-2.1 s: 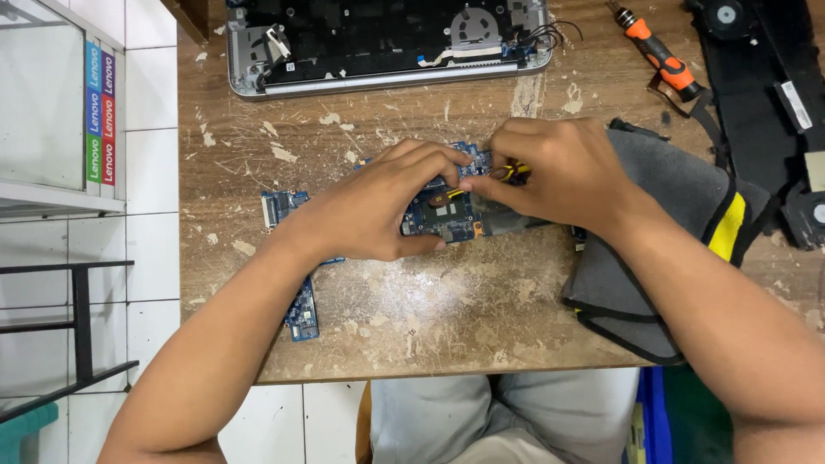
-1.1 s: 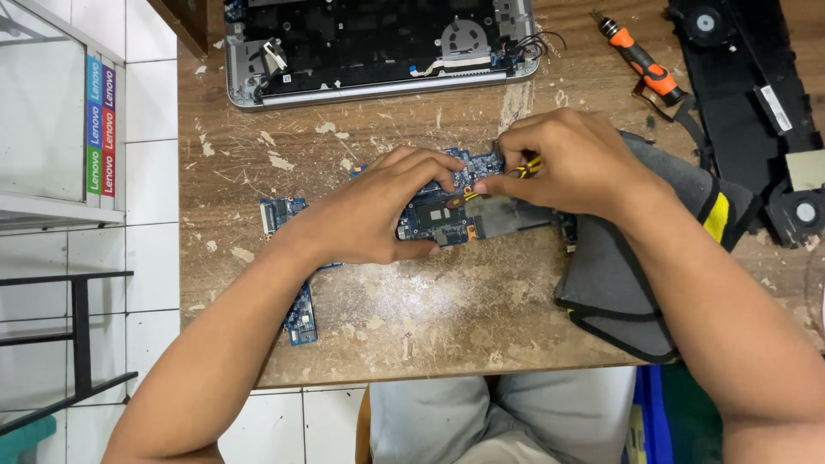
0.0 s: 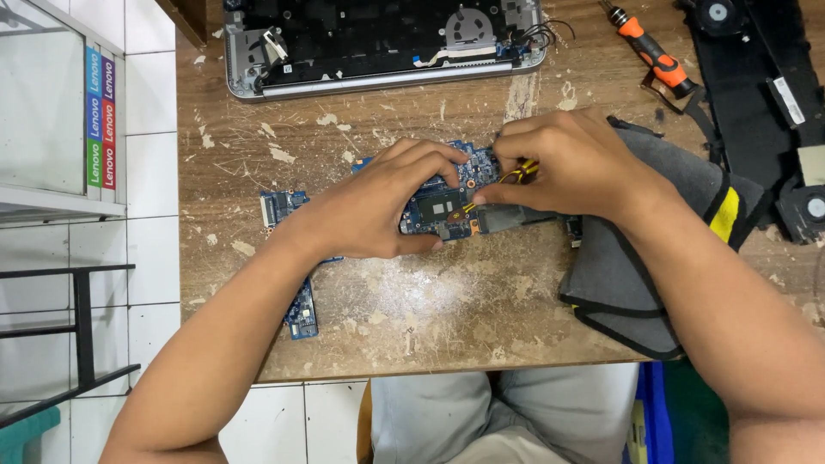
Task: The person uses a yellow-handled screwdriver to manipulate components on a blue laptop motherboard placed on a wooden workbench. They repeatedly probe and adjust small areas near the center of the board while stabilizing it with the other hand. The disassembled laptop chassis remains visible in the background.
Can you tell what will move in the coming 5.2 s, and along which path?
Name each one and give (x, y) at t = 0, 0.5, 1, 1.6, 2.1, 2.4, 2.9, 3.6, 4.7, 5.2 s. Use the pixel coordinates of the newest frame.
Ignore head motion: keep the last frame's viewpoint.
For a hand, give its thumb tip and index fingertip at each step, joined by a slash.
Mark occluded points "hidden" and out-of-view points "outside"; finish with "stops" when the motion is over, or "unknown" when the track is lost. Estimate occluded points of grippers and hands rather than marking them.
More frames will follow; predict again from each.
yellow-handled tool with brown tip: (500, 186) (468, 192) (480, 188) (494, 189) (469, 191) (470, 185) (489, 183) (483, 193) (472, 197) (465, 188)
right hand: (477, 196)/(529, 179) (450, 197)/(490, 180) (465, 194)/(513, 185) (479, 200)/(533, 177) (455, 202)/(499, 181) (457, 191)/(506, 178) (474, 190)/(531, 177) (464, 206)/(514, 190) (451, 205)/(499, 192) (448, 195)/(489, 179)

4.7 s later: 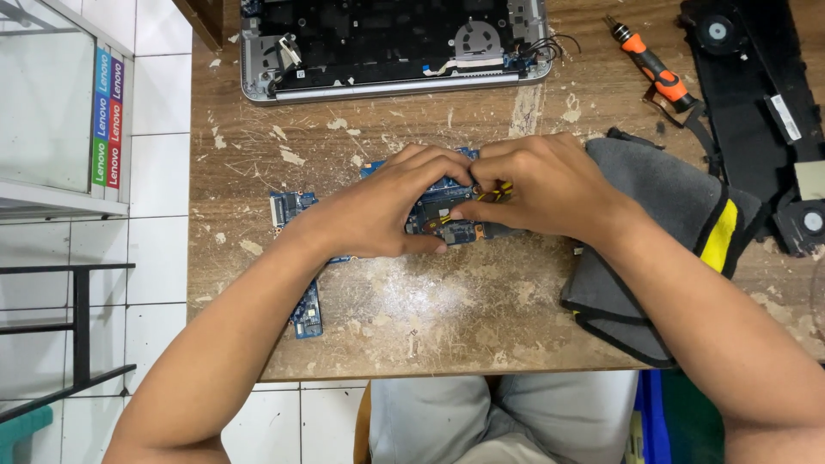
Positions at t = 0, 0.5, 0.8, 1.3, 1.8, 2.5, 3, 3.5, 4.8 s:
yellow-handled tool with brown tip: (478, 202) (472, 193) (490, 189) (503, 192) (492, 185) (491, 196) (485, 196) (493, 184) (501, 185)
right hand: (458, 210)/(505, 198) (455, 200)/(495, 185) (474, 195)/(524, 185) (483, 204)/(544, 185) (475, 192)/(528, 179) (473, 205)/(523, 186) (468, 205)/(515, 190) (477, 192)/(531, 178) (482, 195)/(536, 176)

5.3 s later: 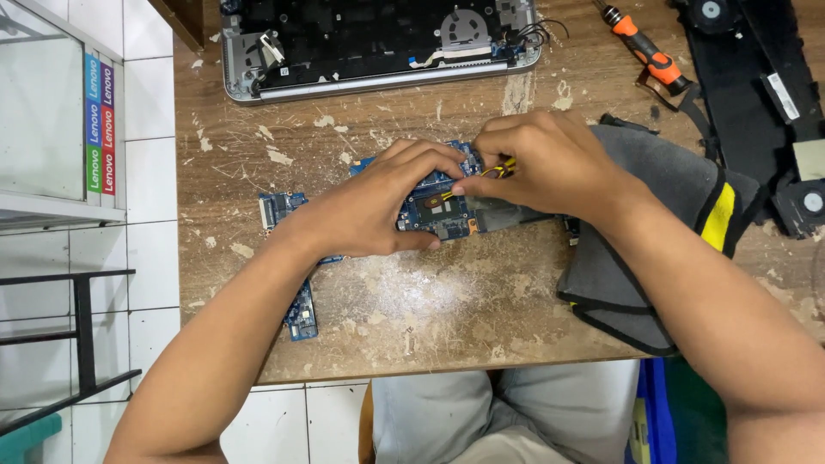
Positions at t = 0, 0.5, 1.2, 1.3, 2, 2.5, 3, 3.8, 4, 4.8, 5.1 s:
yellow-handled tool with brown tip: (477, 182) (478, 184) (473, 186) (469, 189) (465, 193) (470, 200) (469, 198) (471, 191) (474, 181) (483, 178) (489, 189)
right hand: (460, 188)/(506, 174) (463, 190)/(519, 173) (458, 194)/(510, 179) (453, 195)/(503, 183) (448, 199)/(494, 183) (455, 208)/(504, 189) (451, 204)/(495, 186) (455, 198)/(503, 182) (458, 189)/(502, 174) (467, 186)/(519, 169) (472, 200)/(527, 177)

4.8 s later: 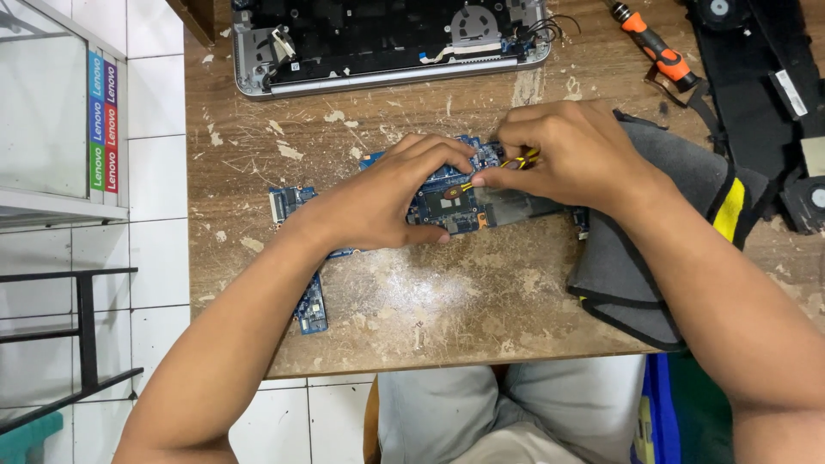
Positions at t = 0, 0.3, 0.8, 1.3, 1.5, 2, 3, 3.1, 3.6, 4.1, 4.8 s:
yellow-handled tool with brown tip: (494, 173) (499, 183) (489, 177) (495, 183) (492, 173) (481, 181) (482, 186) (485, 185) (482, 188) (503, 181) (478, 190)
right hand: (477, 181)/(530, 163) (482, 195)/(538, 171) (473, 184)/(523, 169) (478, 193)/(531, 173) (474, 181)/(523, 167) (467, 185)/(509, 173) (465, 195)/(512, 180) (470, 196)/(520, 179) (466, 195)/(513, 180) (488, 191)/(543, 172) (461, 199)/(509, 182)

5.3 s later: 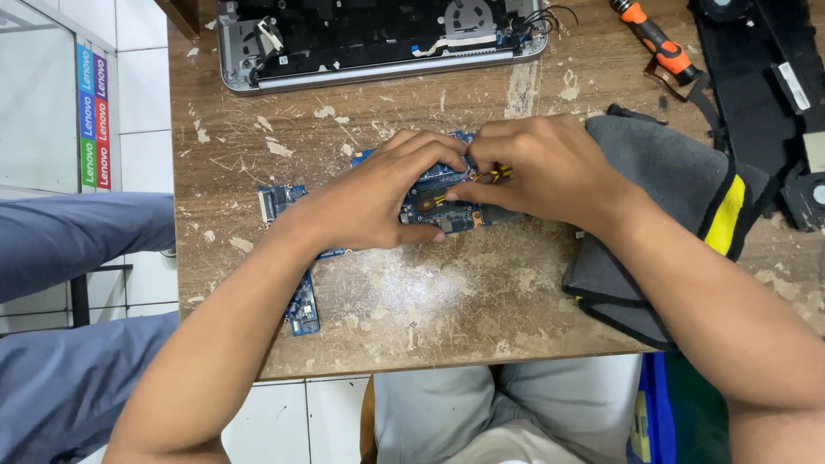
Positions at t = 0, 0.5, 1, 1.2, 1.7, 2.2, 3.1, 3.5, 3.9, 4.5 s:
yellow-handled tool with brown tip: (469, 187) (482, 186) (499, 170) (499, 169) (495, 169) (488, 178) (483, 166) (488, 176) (489, 170) (480, 173)
left hand: (445, 245)/(465, 176) (443, 243)/(461, 178) (441, 245)/(461, 180) (441, 245)/(461, 180) (439, 245)/(462, 179) (439, 243)/(459, 179) (436, 242)/(459, 174) (437, 241)/(456, 173) (441, 251)/(462, 164) (431, 247)/(443, 149)
right hand: (452, 195)/(499, 178) (466, 194)/(518, 175) (482, 181)/(539, 160) (482, 179)/(538, 159) (477, 179)/(530, 161) (475, 187)/(526, 169) (467, 180)/(512, 155) (472, 186)/(518, 169) (477, 173)/(517, 162) (470, 176)/(506, 168)

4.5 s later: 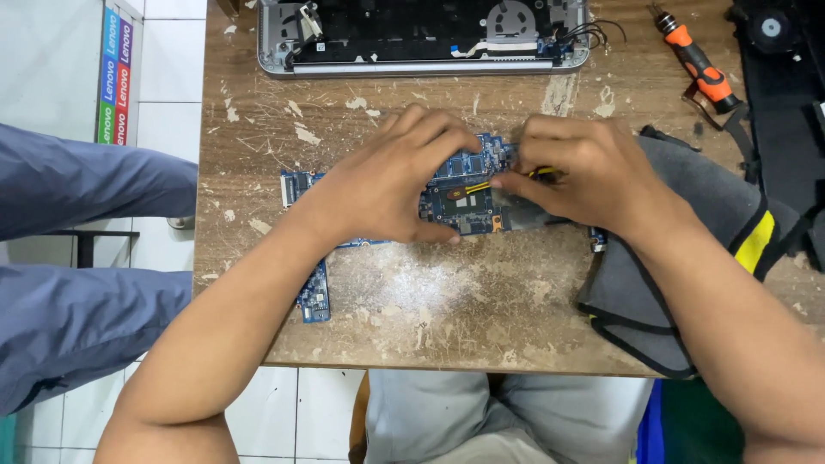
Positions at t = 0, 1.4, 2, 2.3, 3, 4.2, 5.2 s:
yellow-handled tool with brown tip: (507, 180) (540, 158) (555, 157) (550, 159) (504, 169) (492, 164) (564, 137)
left hand: (449, 249)/(474, 152) (452, 251)/(476, 152) (449, 250)/(472, 153) (449, 248)/(471, 158) (453, 252)/(475, 153) (453, 249)/(473, 153) (442, 256)/(463, 126)
right hand: (496, 182)/(534, 178) (528, 156)/(572, 153) (551, 164)/(549, 154) (545, 169)/(549, 161) (502, 174)/(505, 168) (481, 167)/(498, 164) (552, 121)/(587, 130)

